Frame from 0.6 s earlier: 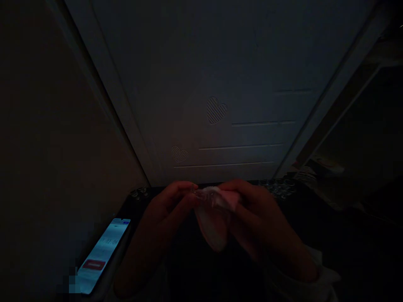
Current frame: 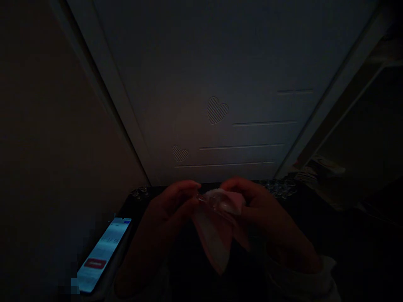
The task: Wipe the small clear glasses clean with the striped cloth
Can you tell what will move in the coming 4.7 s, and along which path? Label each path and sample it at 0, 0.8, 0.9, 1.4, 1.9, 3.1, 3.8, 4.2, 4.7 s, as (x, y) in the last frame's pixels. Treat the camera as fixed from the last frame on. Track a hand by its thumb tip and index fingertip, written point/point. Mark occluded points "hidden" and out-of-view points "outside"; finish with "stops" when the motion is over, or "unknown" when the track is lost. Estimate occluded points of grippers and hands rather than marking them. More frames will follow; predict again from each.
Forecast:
pink and white striped cloth: (220, 225) (218, 220) (218, 219) (226, 218) (226, 221) (231, 239) (228, 227) (233, 238) (231, 231)
left hand: (199, 197)/(200, 189) (198, 194)/(198, 188) (198, 195)/(198, 188) (201, 199)/(201, 191) (200, 195)/(199, 190) (200, 209)/(209, 188) (198, 192)/(203, 187) (206, 207)/(207, 195) (203, 204)/(205, 189)
right hand: (219, 209)/(215, 198) (226, 198)/(212, 189) (226, 201)/(213, 191) (231, 203)/(224, 204) (232, 200)/(221, 207) (222, 204)/(225, 200) (220, 207)/(221, 198) (222, 212)/(222, 197) (222, 204)/(227, 203)

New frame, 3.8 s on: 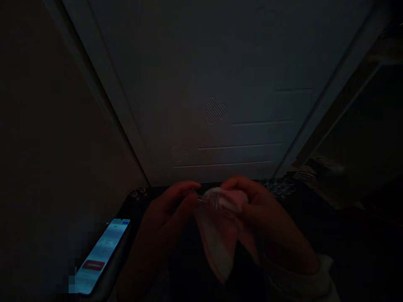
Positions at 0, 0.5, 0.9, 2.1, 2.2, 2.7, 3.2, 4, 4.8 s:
pink and white striped cloth: (225, 228) (230, 239) (228, 231) (218, 221) (220, 223) (227, 227) (231, 250) (220, 227) (225, 231)
small clear stemmed glass: (213, 202) (217, 205) (216, 203) (213, 200) (213, 201) (213, 202) (219, 208) stops
left hand: (195, 193)/(201, 188) (203, 208)/(204, 196) (200, 205)/(202, 189) (197, 202)/(199, 190) (198, 202)/(199, 189) (197, 205)/(198, 191) (199, 216)/(208, 212) (198, 209)/(204, 194) (199, 213)/(204, 196)
right hand: (217, 208)/(218, 199) (219, 213)/(219, 198) (219, 205)/(224, 204) (223, 199)/(213, 198) (222, 200)/(215, 199) (219, 200)/(226, 200) (218, 211)/(219, 203) (215, 212)/(221, 200) (219, 211)/(227, 201)

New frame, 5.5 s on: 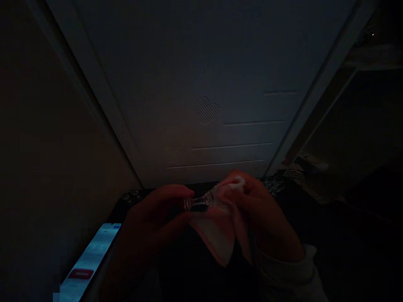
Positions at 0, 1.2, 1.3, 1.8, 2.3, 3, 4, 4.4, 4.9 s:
pink and white striped cloth: (224, 221) (221, 213) (221, 215) (221, 220) (221, 225) (221, 230) (208, 230) (208, 236) (209, 240)
small clear stemmed glass: (207, 200) (208, 201) (208, 199) (209, 202) (209, 205) (210, 209) (183, 172) (181, 168) (200, 178)
left hand: (192, 212)/(189, 197) (198, 213)/(202, 201) (197, 210)/(198, 196) (195, 212)/(198, 197) (195, 213)/(197, 198) (195, 218)/(198, 201) (174, 180)/(168, 174) (171, 175)/(173, 169) (195, 180)/(195, 177)
right hand: (216, 195)/(221, 195) (215, 195)/(217, 194) (217, 193)/(218, 192) (211, 199)/(218, 198) (210, 206)/(220, 202) (208, 214)/(217, 202) (198, 203)/(198, 204) (195, 199)/(192, 196) (205, 179)/(205, 174)

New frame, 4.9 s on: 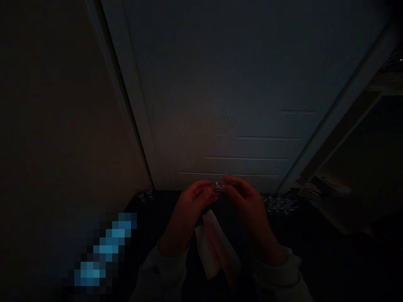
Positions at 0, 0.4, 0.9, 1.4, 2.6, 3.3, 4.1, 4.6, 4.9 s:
small clear stemmed glass: (219, 185) (229, 192) (289, 211) (289, 209) hidden hidden hidden hidden hidden
small clear stemmed glass: (141, 196) (141, 196) (141, 196) (141, 196) hidden hidden hidden (152, 202) (153, 208)
left hand: (214, 186)/(212, 184) (215, 197)/(216, 194) (209, 228)/(207, 225) (203, 222)/(201, 221) (159, 192)/(147, 189) (150, 188)/(140, 186) (152, 190)/(143, 188) (155, 197)/(145, 194) (156, 201)/(145, 198)
right hand: (223, 186)/(223, 181) (235, 188)/(235, 183) (287, 208)/(289, 204) (292, 211)/(296, 209) unknown

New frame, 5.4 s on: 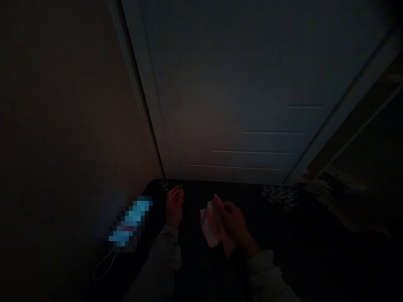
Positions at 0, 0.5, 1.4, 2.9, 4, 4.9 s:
pink and white striped cloth: (216, 224) (220, 223) (221, 235) (215, 228) (212, 237) (216, 237)
small clear stemmed glass: (178, 190) (211, 205) (214, 209) (207, 202) (210, 206) (213, 204)
left hand: (184, 191)/(181, 187) (213, 210)/(213, 205) (211, 207)/(212, 205) (200, 196)/(203, 195) (210, 203)/(210, 201) (211, 205)/(211, 200)
right hand: (219, 203)/(218, 207) (219, 204)/(217, 203) (217, 203)/(218, 210) (216, 207)/(212, 203) (211, 210)/(208, 209) (213, 212)/(210, 207)

